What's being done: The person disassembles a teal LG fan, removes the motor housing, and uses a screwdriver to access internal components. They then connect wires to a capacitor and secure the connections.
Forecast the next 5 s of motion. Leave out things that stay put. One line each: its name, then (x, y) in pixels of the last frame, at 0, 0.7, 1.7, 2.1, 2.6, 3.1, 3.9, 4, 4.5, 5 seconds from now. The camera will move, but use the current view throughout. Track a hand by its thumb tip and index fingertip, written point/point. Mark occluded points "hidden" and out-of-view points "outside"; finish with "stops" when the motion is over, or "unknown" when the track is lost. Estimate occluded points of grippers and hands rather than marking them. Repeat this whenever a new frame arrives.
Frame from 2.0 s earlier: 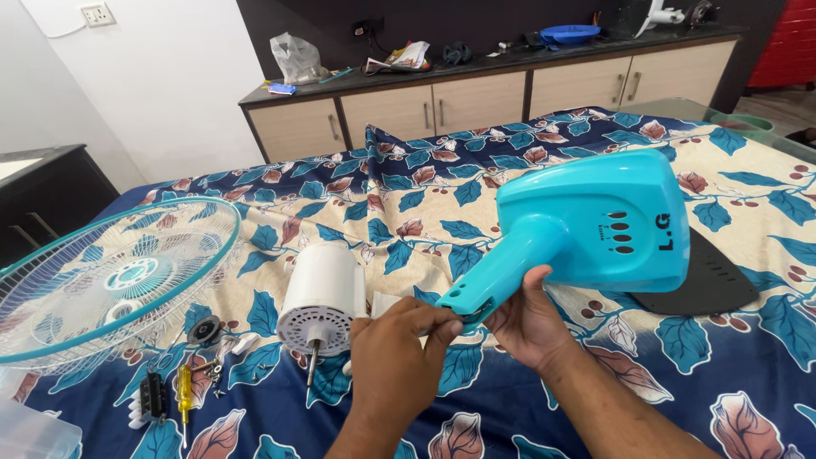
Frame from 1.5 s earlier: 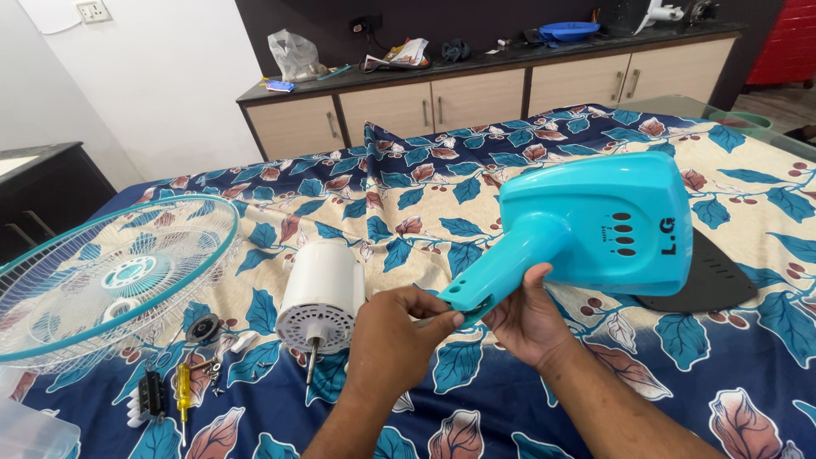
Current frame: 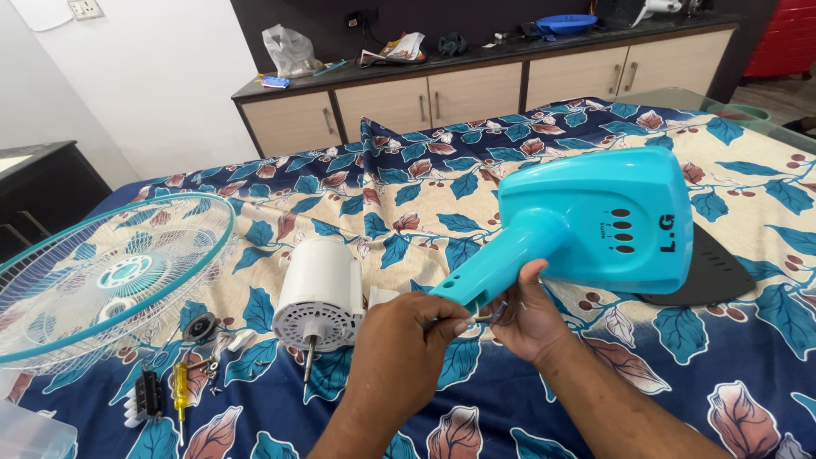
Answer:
teal fan base with neck: (571, 229) (573, 230) (572, 232) (574, 245) (543, 251) (541, 259) stops
white motor cable: (474, 316) (448, 311) (431, 316) (415, 345) (342, 361) (338, 365) stops
left hand: (463, 319)/(464, 314) (444, 314)/(432, 311) (436, 321)/(432, 307) (440, 330)/(432, 324) (443, 353)/(437, 349) (432, 350)/(428, 343) (429, 351)/(424, 349) (428, 350)/(424, 348) (437, 352)/(432, 351) (429, 350)/(425, 348)
right hand: (544, 255)/(483, 264) (543, 261)/(490, 258) (536, 262)/(488, 264) (508, 263)/(483, 265) (488, 264)/(457, 285) (446, 367)/(433, 321) (441, 368)/(444, 354) (441, 366)/(440, 351) (447, 344)/(440, 331) (441, 350)/(451, 357)

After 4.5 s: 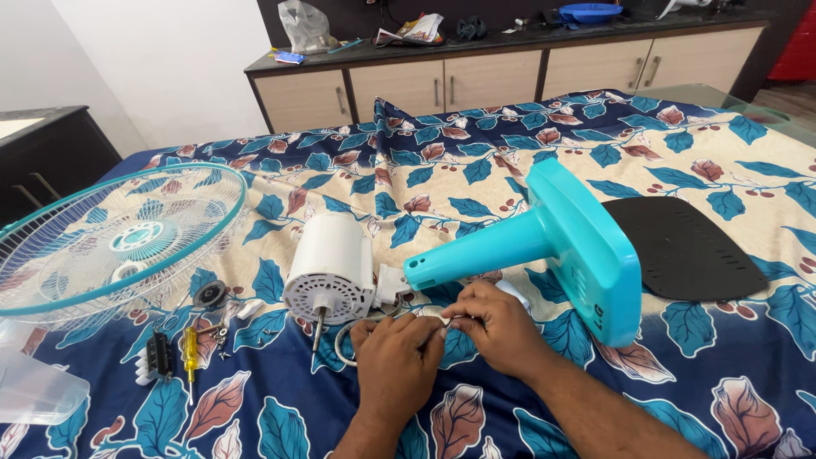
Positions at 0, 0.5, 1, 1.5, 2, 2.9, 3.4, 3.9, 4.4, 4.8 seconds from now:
teal fan base with neck: (553, 244) (553, 244) (553, 244) (553, 244) (553, 244) (560, 243) (586, 230) (590, 236) (583, 238) (575, 237)
white motor cable: (342, 340) (342, 340) (342, 339) (343, 339) (337, 339) (330, 343) (323, 351) (329, 341) stops
left hand: (444, 330)/(439, 329) (436, 328)/(432, 327) (443, 329)/(438, 329) (442, 327)/(437, 328) (435, 325)/(443, 315) (434, 319)/(429, 315) (423, 309)/(417, 311) (431, 295)/(425, 296) (431, 303)/(422, 302) (439, 314)/(398, 280)
right hand: (453, 324)/(446, 311) (447, 330)/(456, 337) (455, 318)/(445, 306) (455, 311)/(459, 303) (451, 326)/(455, 322) (492, 248)/(482, 249) (523, 228)/(512, 237) (518, 236)/(507, 245) (513, 240)/(503, 250) (505, 245)/(500, 250)

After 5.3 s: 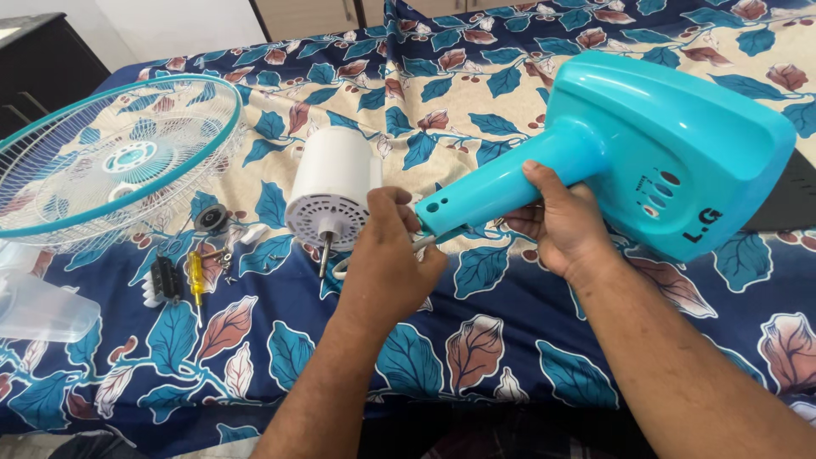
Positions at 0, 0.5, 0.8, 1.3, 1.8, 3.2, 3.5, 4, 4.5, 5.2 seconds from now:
teal fan base with neck: (622, 153) (614, 160) (610, 157) (618, 157) (605, 161) (612, 167) (616, 165) (604, 168) (604, 168) (596, 164)
white motor cable: (422, 242) (422, 241) (346, 267) (423, 250) (421, 243) (421, 247) (404, 242) (387, 260) (395, 257) (396, 262)
left hand: (436, 246)/(402, 197) (449, 248)/(403, 201) (458, 256)/(390, 170) (412, 265)/(398, 245) (406, 245)/(404, 238) (410, 250)/(405, 251) (397, 243)/(393, 249) (402, 243)/(400, 249) (404, 252)/(400, 245) (417, 254)/(418, 257)
right hand: (531, 167)/(522, 175) (527, 174)/(521, 182) (522, 176)/(519, 179) (526, 172)/(518, 178) (519, 177)/(518, 175) (517, 184)/(514, 186) (525, 180)/(520, 184) (510, 189)/(507, 189) stops

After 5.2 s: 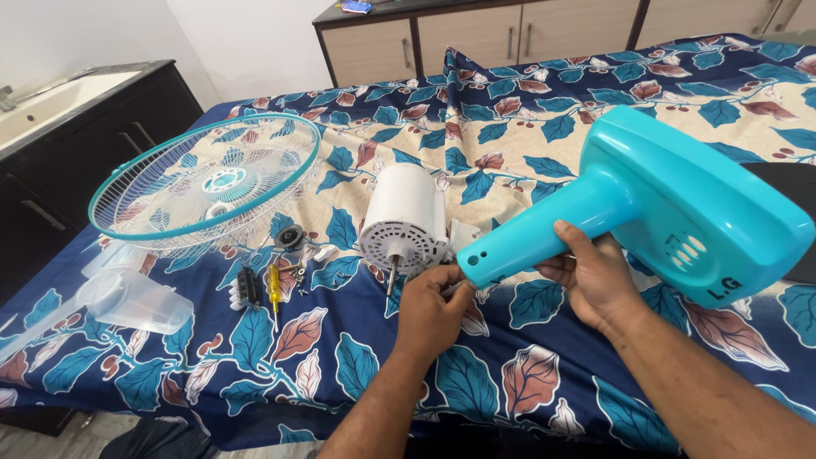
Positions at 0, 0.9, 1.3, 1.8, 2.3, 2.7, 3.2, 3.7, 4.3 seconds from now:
teal fan base with neck: (648, 207) (525, 144) (550, 170) (557, 163) stops
white motor cable: (453, 288) (477, 288) (469, 290) (456, 304) (442, 320) stops
yellow screwdriver: (274, 291) (274, 291) (274, 291) (274, 291) (274, 291) (274, 310) (256, 317) (307, 321) (425, 315)
left hand: (473, 281)/(473, 284) (503, 282)/(490, 286) (499, 292)/(458, 269) (438, 327)/(436, 308) (285, 334)/(267, 337) (254, 329)/(249, 335) (241, 333)/(236, 317) (315, 342)/(298, 312) (427, 345)/(410, 328)
right hand: (562, 225)/(558, 222) (507, 228)/(489, 226) (505, 247)/(494, 246) (399, 282)/(413, 248) (290, 316)/(287, 296) (289, 315)/(274, 302) (257, 329)/(262, 312) (309, 300)/(308, 296) (461, 226)/(460, 247)

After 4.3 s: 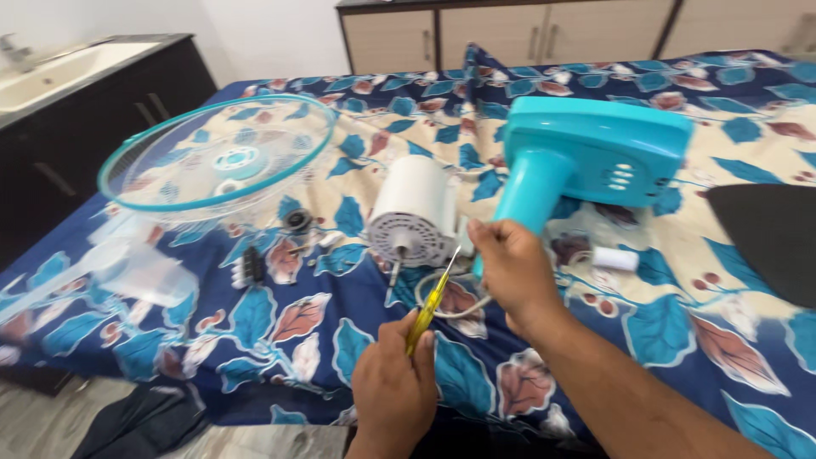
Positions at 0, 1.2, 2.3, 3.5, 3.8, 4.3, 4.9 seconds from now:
teal fan base with neck: (571, 163) (543, 162) (473, 150) (481, 154) (480, 153) (479, 150) (475, 148)
white motor cable: (449, 314) hidden (510, 265) (518, 273) (517, 267) (519, 263) (516, 258)
yellow screwdriver: (430, 306) (534, 311) (540, 288) (551, 282) (549, 283) (551, 293) (542, 261)
left hand: (429, 336)/(413, 319) (519, 292)/(493, 228) (512, 266)/(491, 271) (521, 299)/(495, 251) (522, 282)/(489, 254) (522, 268)/(482, 249) (520, 262)/(488, 255)
right hand: (472, 220)/(469, 241) (525, 299)/(514, 300) (530, 296)/(528, 282) (540, 297)/(549, 275) (535, 299)/(542, 271) (532, 299)/(536, 274) (535, 268)/(529, 261)

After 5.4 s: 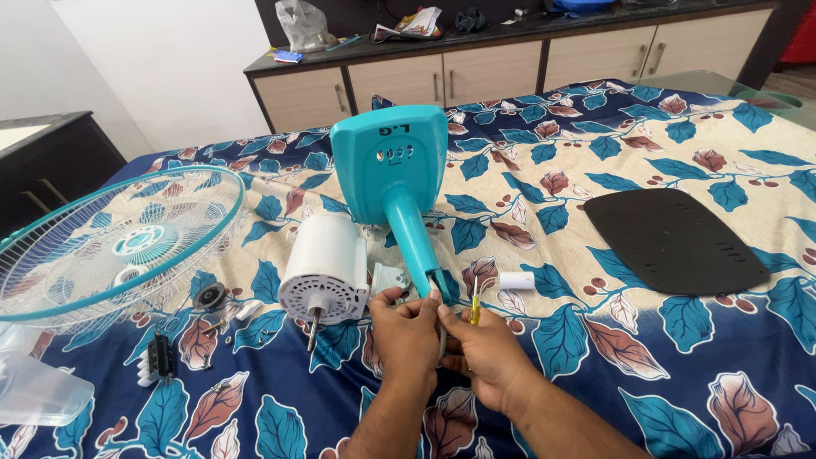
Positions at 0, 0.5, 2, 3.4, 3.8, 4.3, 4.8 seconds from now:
teal fan base with neck: (396, 189) (398, 188) (398, 193) (416, 181) (407, 192) (392, 146) (437, 136)
white motor cable: (441, 334) (452, 319) (462, 289) (462, 284) (464, 295) (459, 296) (457, 297)
yellow screwdriver: (474, 306) (491, 292) (489, 302) (490, 299) (495, 292) (491, 288) (479, 288)
left hand: (434, 293)/(405, 292) (429, 276)/(422, 275) (435, 278)/(447, 276) (444, 281)/(446, 272) (436, 273)/(449, 271) (440, 272)/(418, 256) (446, 287)/(417, 258)
right hand: (444, 306)/(447, 319) (450, 305)/(474, 303) (467, 296)/(486, 305) (462, 286)/(480, 290) (465, 305)/(484, 296) (451, 296)/(479, 296) (438, 309)/(457, 289)

